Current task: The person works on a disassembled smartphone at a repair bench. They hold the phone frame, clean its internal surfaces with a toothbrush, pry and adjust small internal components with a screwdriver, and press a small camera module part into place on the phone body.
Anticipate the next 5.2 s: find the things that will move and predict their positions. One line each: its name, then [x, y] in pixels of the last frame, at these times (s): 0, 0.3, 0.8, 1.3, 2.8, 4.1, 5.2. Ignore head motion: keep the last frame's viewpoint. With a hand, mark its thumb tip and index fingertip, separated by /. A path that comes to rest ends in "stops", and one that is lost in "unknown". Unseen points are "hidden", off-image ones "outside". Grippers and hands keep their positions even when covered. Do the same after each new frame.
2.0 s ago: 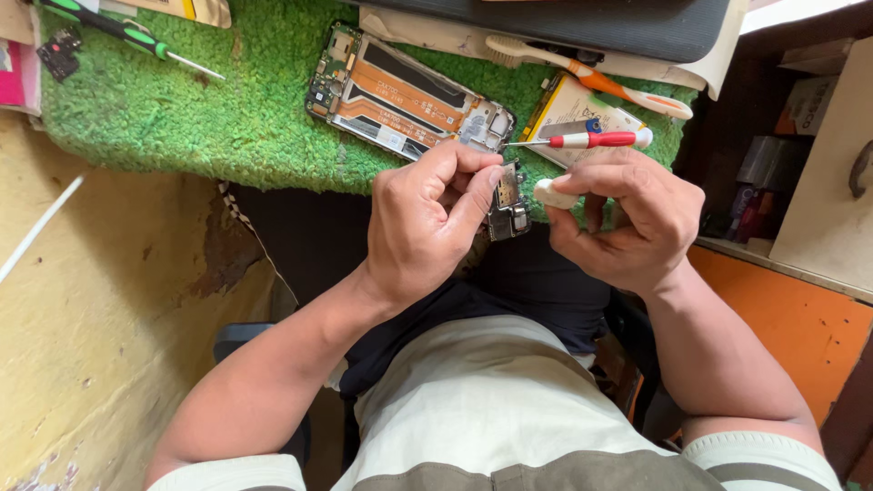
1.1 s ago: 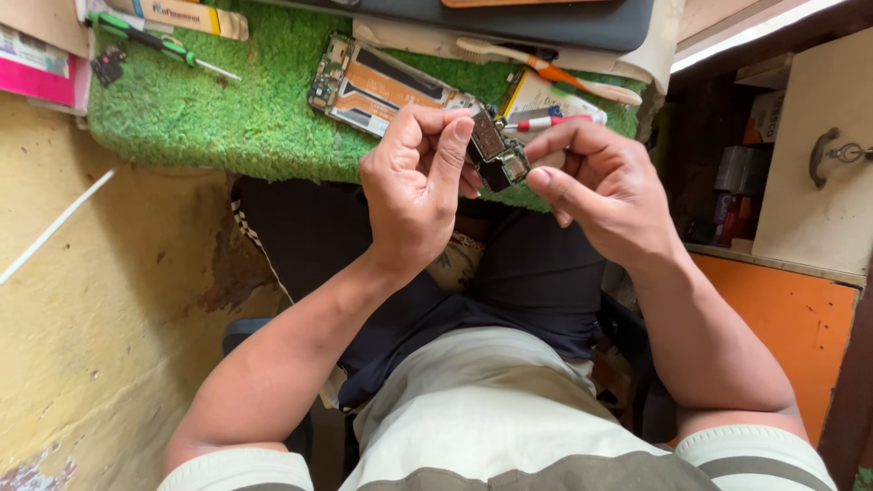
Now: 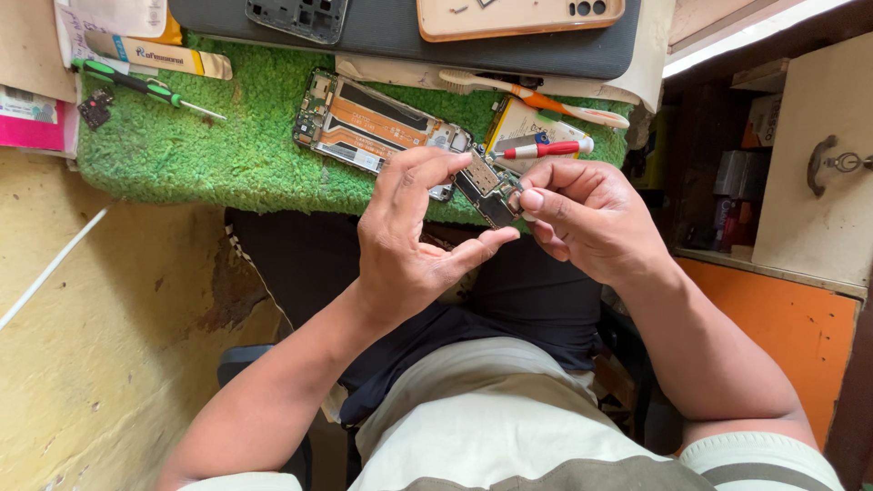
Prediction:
phone motherboard: [488, 187] [486, 193] [490, 194] [494, 208] [498, 230] [492, 209] [491, 213]
small white eraser: hidden hidden hidden [577, 170] [535, 171] [509, 217] [552, 183]
left hand: [508, 231]/[460, 156] [503, 230]/[466, 168] [495, 241]/[471, 153] [442, 208]/[499, 174] [451, 225]/[512, 222] [452, 231]/[508, 217] [451, 229]/[513, 197]
right hand: [532, 193]/[525, 200] [524, 199]/[520, 204] [549, 211]/[533, 209] [582, 189]/[607, 157] [553, 188]/[547, 181] [523, 229]/[521, 215] [567, 191]/[575, 182]

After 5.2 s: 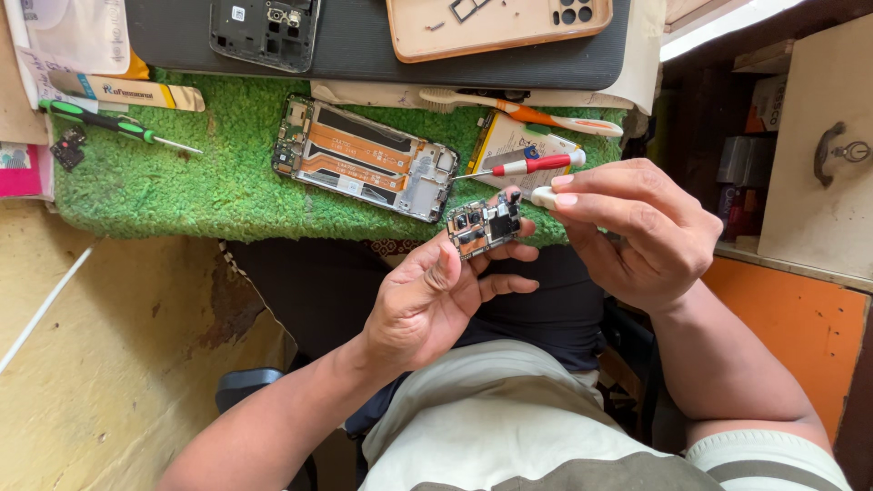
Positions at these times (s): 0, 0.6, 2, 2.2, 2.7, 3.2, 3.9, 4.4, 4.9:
phone motherboard: [484, 226] [488, 233] [401, 176] [400, 165] [390, 159] [379, 164] [415, 195] [421, 199] [437, 196]
small white eraser: [544, 198] [572, 157] [474, 127] stops
orange and white toothbrush: [520, 110] [520, 110] [525, 225] [552, 147] [516, 219] [580, 161] [515, 197] [527, 209] [584, 225]
red and white screwdriver: [527, 165] [527, 165] [527, 165] [527, 165] [517, 235] [483, 164] stops
left hand: [443, 248]/[507, 207] [451, 258]/[464, 171] [385, 232]/[411, 135] [382, 215]/[415, 137] [379, 209]/[404, 132] [360, 212]/[382, 138] [391, 231]/[446, 181] [400, 232]/[458, 189] [458, 236]/[420, 149]
right hand: [562, 200]/[569, 193] [550, 183]/[559, 174] [547, 229]/[531, 208] [571, 171]/[566, 149] [500, 239]/[527, 219] [526, 149]/[557, 97] [527, 205]/[518, 197] [533, 215]/[525, 194] [590, 229]/[567, 212]

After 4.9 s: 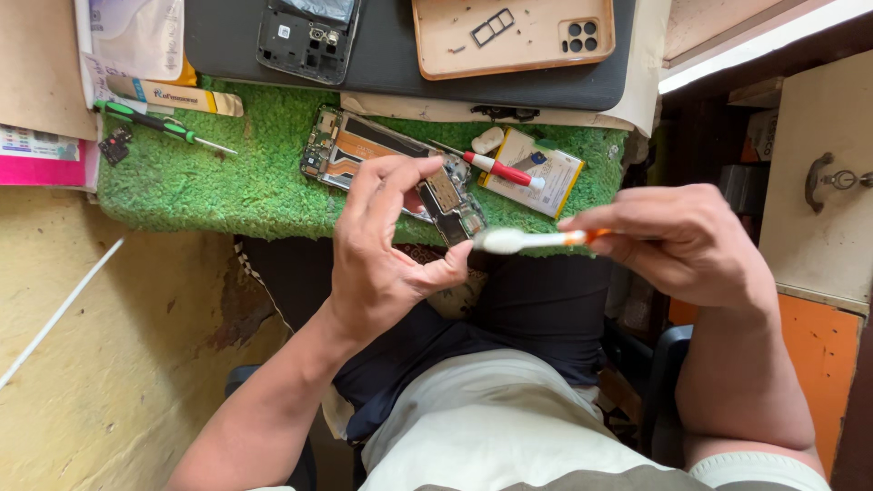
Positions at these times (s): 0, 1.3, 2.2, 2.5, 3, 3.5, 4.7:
phone motherboard: [449, 205] [474, 233] [506, 261] [506, 260] [495, 249] [469, 226] [483, 237]
orange and white toothbrush: [587, 237] [584, 243] [553, 208] [550, 203] [548, 215] [585, 264] [581, 183]
left hand: [466, 244]/[435, 160] [482, 279]/[474, 195] [502, 304]/[509, 221] [503, 307]/[508, 218] [498, 291]/[493, 204] [479, 268]/[458, 182] [495, 282]/[477, 184]
right hand: [592, 243]/[571, 225] [592, 245]/[573, 232] [536, 237]/[529, 239] [541, 230]/[525, 226] [531, 250]/[525, 251] [598, 269]/[592, 261] [569, 201]/[575, 174]

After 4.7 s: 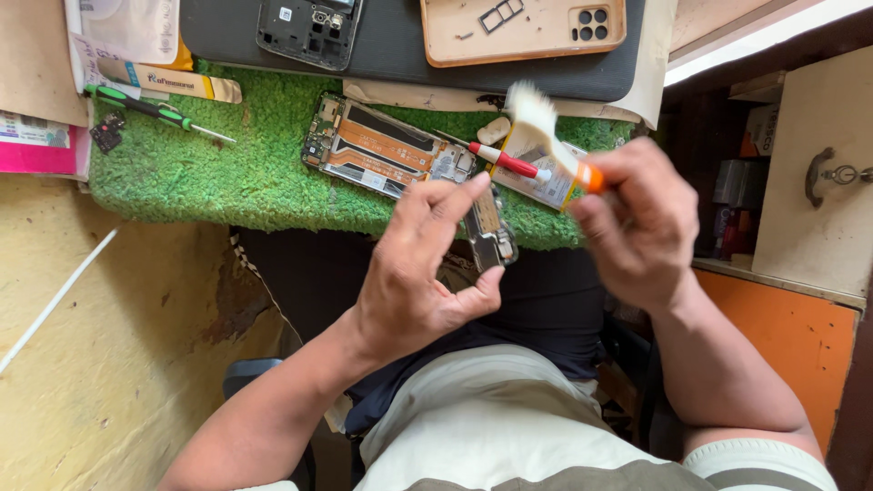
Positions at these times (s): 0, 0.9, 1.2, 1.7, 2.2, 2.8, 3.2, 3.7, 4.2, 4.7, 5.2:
phone motherboard: [487, 229] [320, 115] [326, 132] [326, 155] [357, 141] [268, 153] stops
orange and white toothbrush: [585, 176] [553, 118] [532, 121] stops
open smartphone frame: [389, 153] [389, 153] [389, 153] [389, 153] [389, 153] [389, 153] [400, 159] [405, 166] [405, 166] [396, 176] [395, 174]
thin metal blade: [532, 154] [532, 154] [532, 154] [532, 154] [533, 158] [533, 162] [522, 165] [507, 170] [489, 174] [466, 186] [464, 198]
left hand: [498, 275]/[481, 176] [346, 158]/[283, 79] [356, 167]/[302, 88] [348, 197]/[308, 108] [381, 180]/[337, 94] [287, 179]/[238, 100] [410, 224]/[413, 127] [451, 214]/[415, 128] [445, 210]/[449, 163] [439, 225]/[440, 175] [443, 229]/[442, 184]
right hand: [572, 193]/[579, 166] [578, 143]/[574, 119] [560, 135]/[563, 121] [562, 128]/[561, 118] [526, 180]/[528, 152] [551, 163]/[551, 156] [576, 144]/[574, 137] [530, 183]/[538, 167] [516, 190]/[511, 172] [496, 202]/[485, 185] [494, 225]/[481, 205]

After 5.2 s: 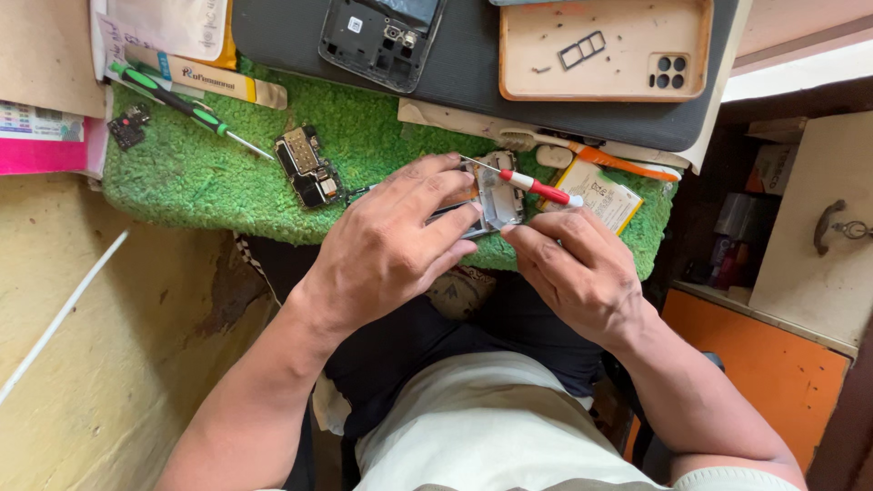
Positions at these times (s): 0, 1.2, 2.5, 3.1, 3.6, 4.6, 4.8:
thin metal blade: [498, 224] [498, 222] [492, 216] [489, 210] [494, 220] [489, 208] [488, 203]
right hand: [517, 248]/[510, 228] [530, 245]/[508, 226] [511, 239]/[500, 223] [507, 234]/[495, 213] [512, 244]/[502, 230] [506, 240]/[493, 212] [502, 235]/[491, 208]

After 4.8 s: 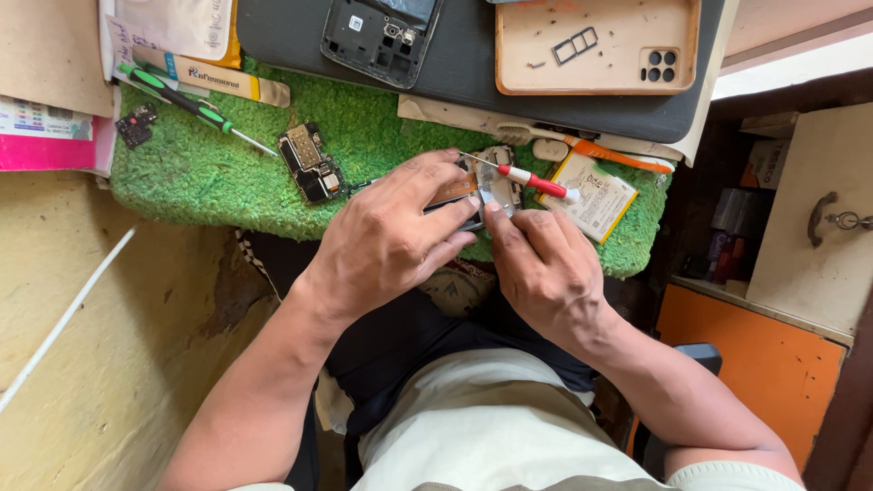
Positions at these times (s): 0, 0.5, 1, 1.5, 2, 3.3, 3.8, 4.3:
red and white screwdriver: [529, 179] [529, 179] [529, 179] [529, 179] [536, 194] [516, 151] stops
open smartphone frame: [443, 198] [443, 201] [444, 200] [442, 199] [395, 203] [452, 225] [462, 229] [460, 229]
thin metal blade: [487, 199] [489, 206] [584, 220] [653, 181] [681, 185] [565, 207] [514, 240] [511, 237]
left hand: [467, 240]/[469, 198] [462, 244]/[468, 206] [459, 245]/[470, 205] [466, 249]/[476, 201] [504, 210]/[520, 188] [448, 271]/[468, 185] [449, 262]/[491, 196] [444, 261]/[495, 197]
right hand: [501, 230]/[490, 204] [508, 233]/[495, 213] [602, 218]/[610, 209] [672, 187]/[670, 180] [702, 195]/[702, 191] [587, 222]/[589, 207] [546, 254]/[528, 242] [555, 250]/[525, 237]

